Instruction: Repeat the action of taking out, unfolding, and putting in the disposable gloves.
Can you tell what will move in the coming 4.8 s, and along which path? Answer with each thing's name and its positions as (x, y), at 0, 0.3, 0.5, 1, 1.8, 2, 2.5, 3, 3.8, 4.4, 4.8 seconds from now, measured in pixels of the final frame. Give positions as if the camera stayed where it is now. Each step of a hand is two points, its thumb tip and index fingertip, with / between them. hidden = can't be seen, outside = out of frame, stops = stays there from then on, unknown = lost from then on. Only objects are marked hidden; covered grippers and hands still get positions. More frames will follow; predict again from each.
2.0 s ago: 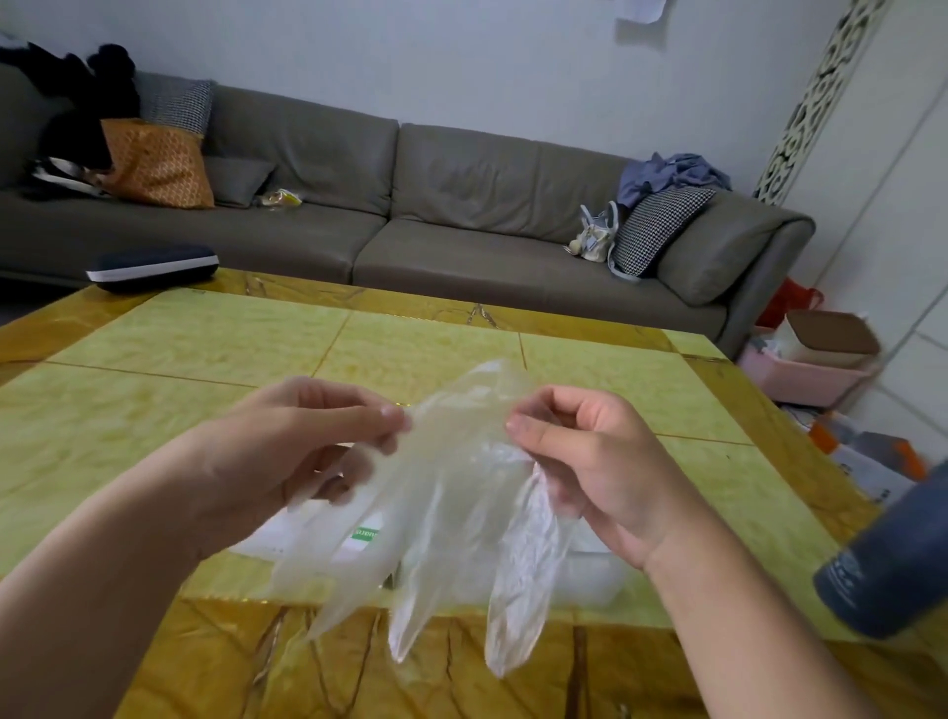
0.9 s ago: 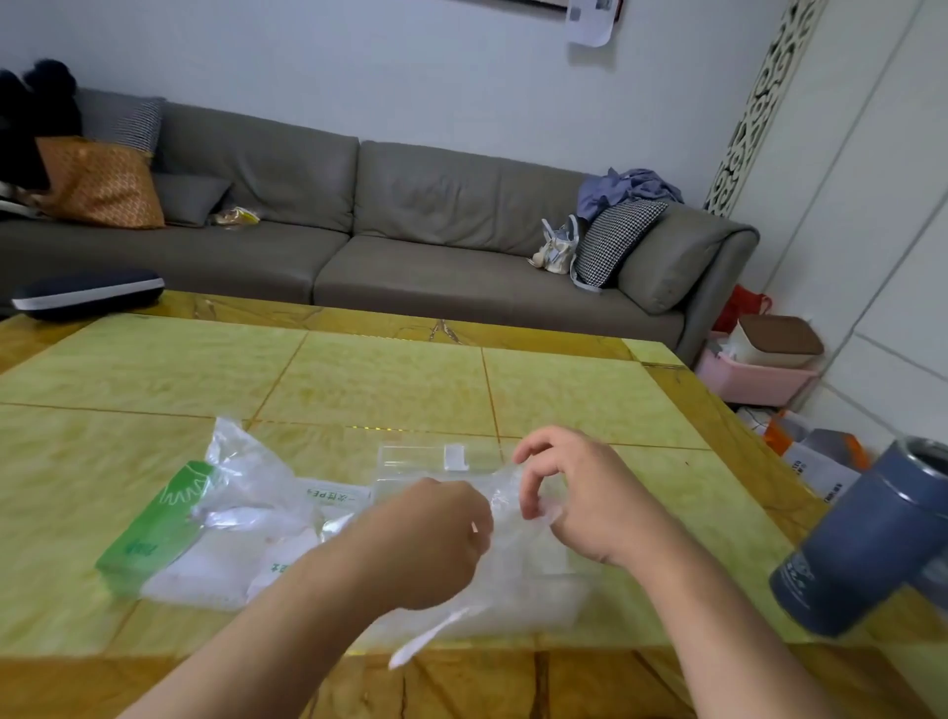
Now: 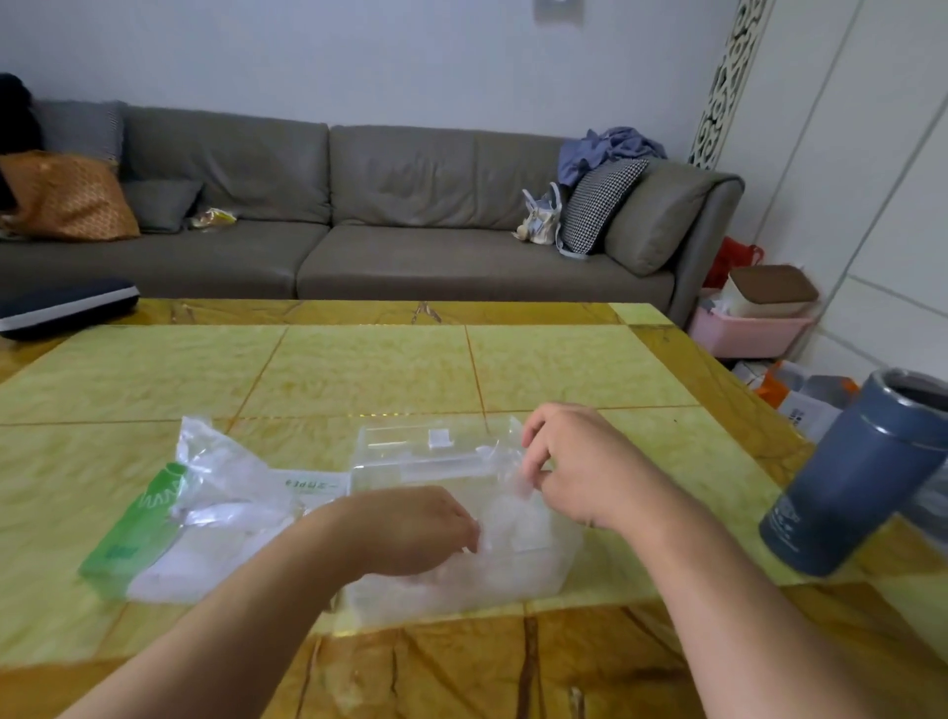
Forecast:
green and white glove box: (207, 537) (207, 537) (207, 537) (207, 537) (207, 537) (207, 537) (207, 537) (207, 537) (244, 547) (193, 543) (193, 543)
clear disposable glove: (501, 526) (493, 514) (495, 518) (506, 517) (470, 556) (470, 557) (481, 564) hidden hidden hidden hidden
clear disposable glove: (225, 474) (225, 474) (225, 474) (225, 474) (225, 474) (225, 474) (225, 474) (225, 474) (258, 457) (316, 426) (362, 462)
left hand: (474, 525)/(482, 550) (427, 509)/(439, 532) (428, 494)/(446, 495) (461, 535)/(490, 554) (449, 552)/(468, 540) (455, 551)/(476, 524) (448, 543)/(441, 561) (279, 406)/(289, 436) (219, 509)/(200, 486) (232, 420)/(252, 417) (284, 413)/(304, 423)
right hand: (555, 480)/(521, 495) (588, 487)/(533, 511) (586, 474)/(517, 455) (532, 447)/(481, 460) (496, 534)/(484, 542) (496, 532)/(494, 540) (491, 532)/(495, 530) (509, 502)/(495, 519) (253, 416)/(256, 456) (357, 466)/(310, 433) (390, 398)/(377, 410)

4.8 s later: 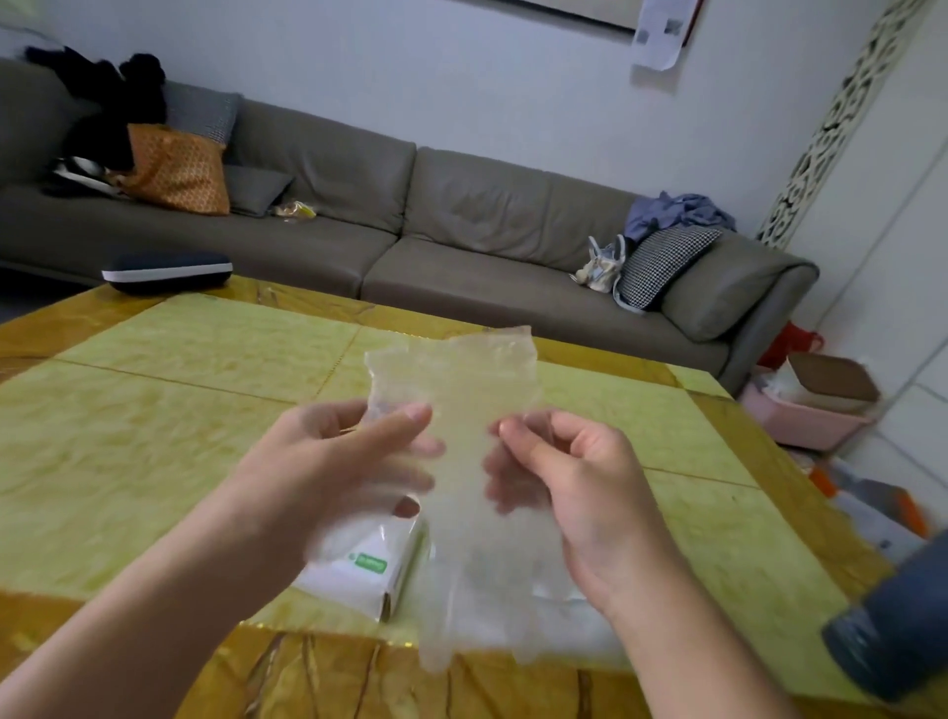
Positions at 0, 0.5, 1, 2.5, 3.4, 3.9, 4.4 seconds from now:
clear disposable glove: (459, 482) (490, 557) (549, 551) (531, 588) (524, 590) hidden hidden
left hand: (429, 425)/(432, 436) (448, 481)/(458, 491) (548, 517)/(560, 527) (522, 593)/(531, 580) (498, 587)/(530, 560) (527, 506)/(535, 522) (342, 502)/(350, 503)
right hand: (507, 428)/(493, 437) (528, 465)/(527, 463) (603, 508)/(600, 510) (565, 565)/(570, 575) (570, 580)/(570, 590) (588, 550)/(578, 552) (462, 500)/(452, 515)

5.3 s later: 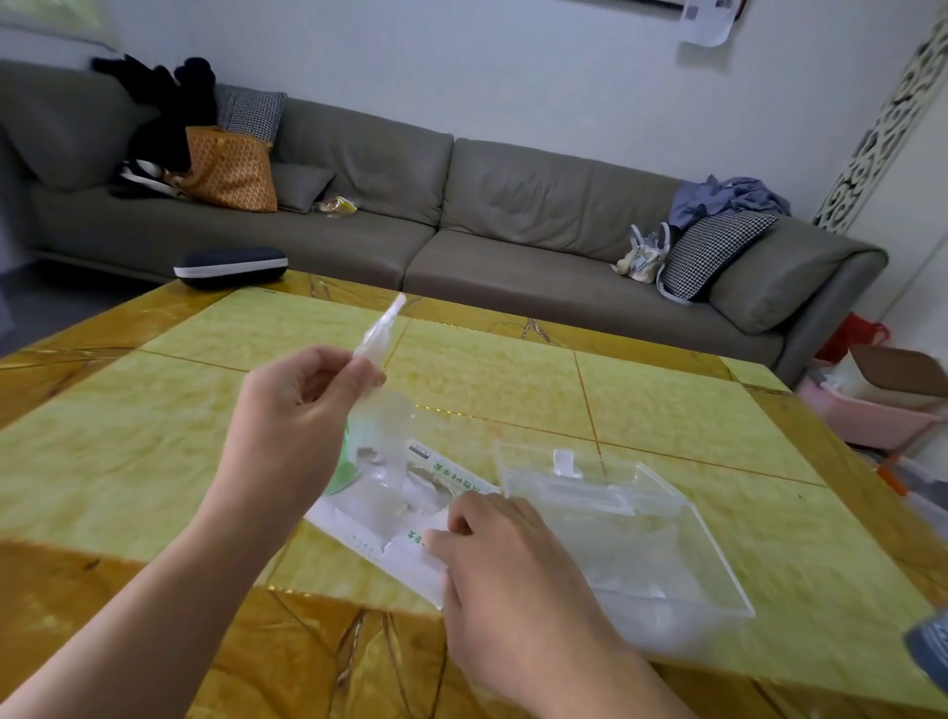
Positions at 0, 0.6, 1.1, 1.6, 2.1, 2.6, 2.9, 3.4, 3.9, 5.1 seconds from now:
green and white glove box: (400, 511) (390, 530) (313, 489) stops
clear disposable glove: (378, 415) (439, 443) (457, 503) (523, 506) (539, 499) (513, 531) (493, 538) (494, 517) (593, 394) (647, 567)
left hand: (364, 358)/(377, 365) (427, 374)/(447, 399) (412, 389)/(447, 410) (502, 505)/(498, 490) (478, 441)/(512, 483) (485, 456)/(515, 495) (484, 448)/(508, 484) (481, 440)/(508, 466) (547, 418)/(553, 389) (615, 600)/(607, 553)
right hand: (459, 577)/(440, 570) (479, 588)/(416, 546) (472, 463)/(486, 440) (563, 430)/(581, 453) (597, 443)/(633, 383) (642, 415)/(621, 426) (498, 521)/(532, 416) (639, 430)/(625, 422) (635, 409)/(603, 412) (721, 535)/(711, 536)

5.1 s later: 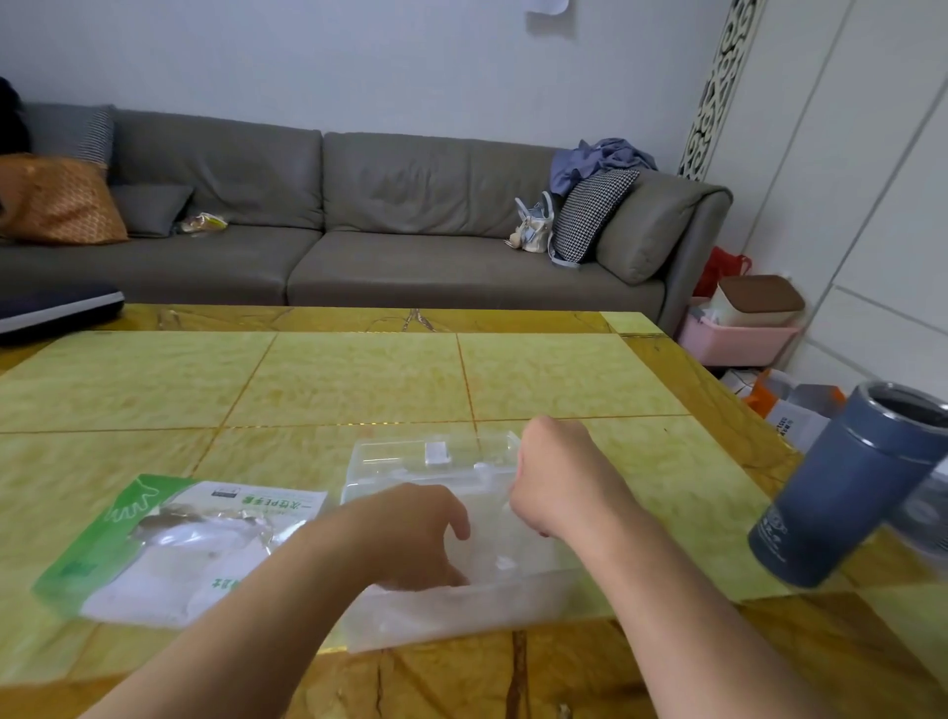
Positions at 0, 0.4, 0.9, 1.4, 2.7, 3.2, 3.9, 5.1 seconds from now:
green and white glove box: (185, 551) (185, 551) (185, 551) (185, 551) (265, 563) (263, 562) (253, 566) (230, 586)
clear disposable glove: (496, 541) (481, 555) (458, 562) (456, 570) hidden hidden hidden hidden
clear disposable glove: hidden hidden hidden hidden hidden (207, 535) (192, 503) (175, 495)
left hand: (468, 583)/(468, 535) (456, 582)/(453, 569) (462, 576)/(469, 544) (408, 571)/(418, 565) (168, 518)/(209, 513) (187, 504)/(195, 513) (152, 447)/(164, 460) (208, 564)/(204, 490)
right hand: (559, 491)/(544, 496) (490, 472)/(473, 484) (467, 547)/(486, 565) (476, 576)/(488, 560) (292, 584)/(266, 559) (272, 675)/(229, 643) (259, 646)/(219, 606) (253, 648)/(214, 588)

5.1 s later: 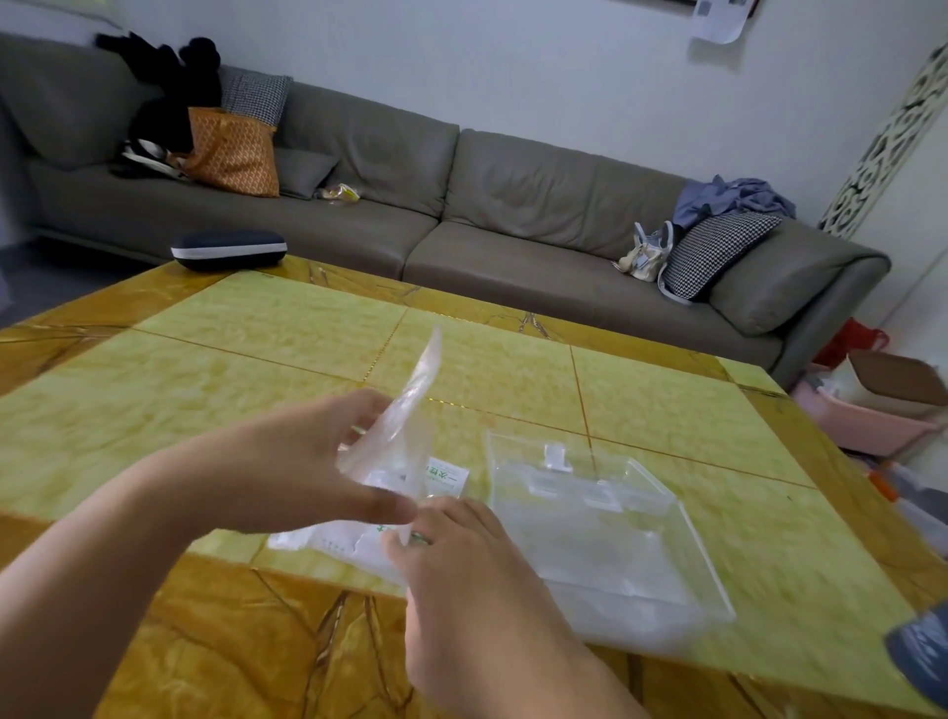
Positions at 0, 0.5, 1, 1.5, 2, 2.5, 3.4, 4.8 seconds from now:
green and white glove box: (370, 526) (367, 504) (323, 480) stops
clear disposable glove: (397, 437) (342, 362) (493, 470) (534, 492) (559, 467) (527, 446) (608, 534) (597, 581)
left hand: (423, 505)/(410, 439) (336, 381)/(357, 386) (477, 505)/(506, 541) (485, 480)/(495, 492) (521, 496)/(517, 496) (452, 433)/(484, 444) (559, 518)/(586, 518) (587, 576)/(590, 575)
right hand: (423, 589)/(388, 526) (417, 576)/(385, 531) (504, 455)/(505, 476) (549, 467)/(557, 484) (562, 480)/(552, 466) (564, 477)/(578, 470) (659, 515)/(654, 526) (633, 546)/(620, 543)

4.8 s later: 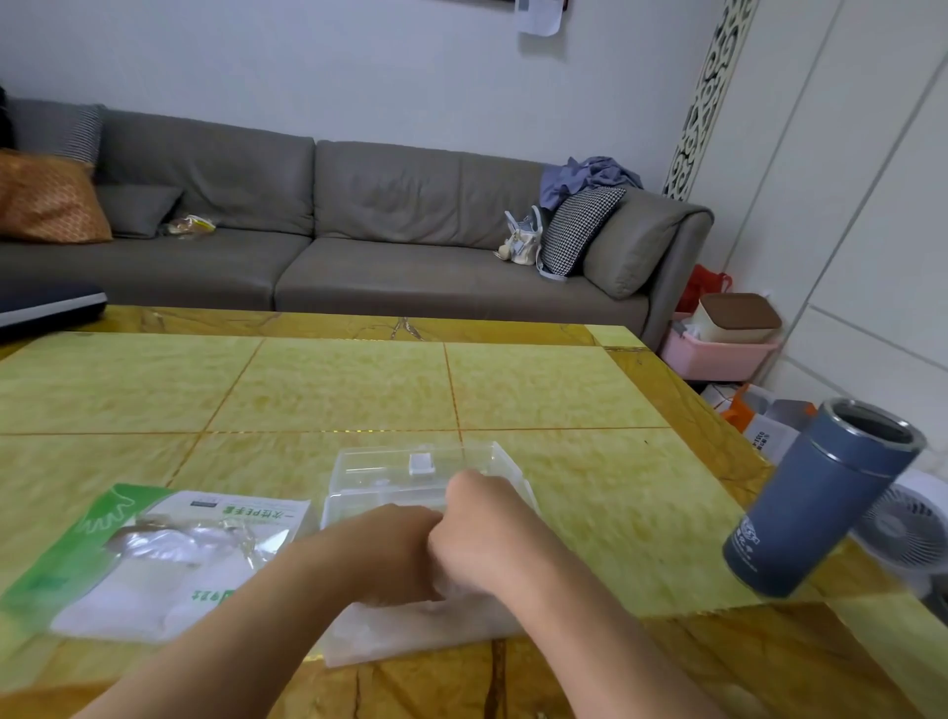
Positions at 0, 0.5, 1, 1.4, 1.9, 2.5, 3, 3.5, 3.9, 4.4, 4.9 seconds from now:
green and white glove box: (163, 563) (163, 563) (163, 563) (163, 563) (228, 569) (209, 567) (178, 582) (34, 576) stops
clear disposable glove: hidden hidden hidden hidden (179, 534) (185, 524) (152, 448) (294, 531) (337, 526) (291, 453) (408, 508)
left hand: (439, 578)/(437, 577) (402, 581)/(409, 578) (395, 542)/(434, 534) (186, 525)/(202, 502) (163, 489)/(165, 502) (157, 495)/(161, 519) (95, 411)/(164, 437) (216, 449)/(328, 488) (238, 527)/(284, 525) (199, 480)/(237, 430) (208, 533)/(257, 511)
right hand: (468, 537)/(456, 537) (460, 563)/(465, 571) (472, 537)/(463, 540) (381, 509)/(338, 505) (244, 647)/(195, 598) (242, 639)/(190, 591) (230, 622)/(197, 588) (328, 457)/(311, 483) (387, 433)/(359, 486) (347, 427)/(342, 478) (481, 496)/(471, 498)

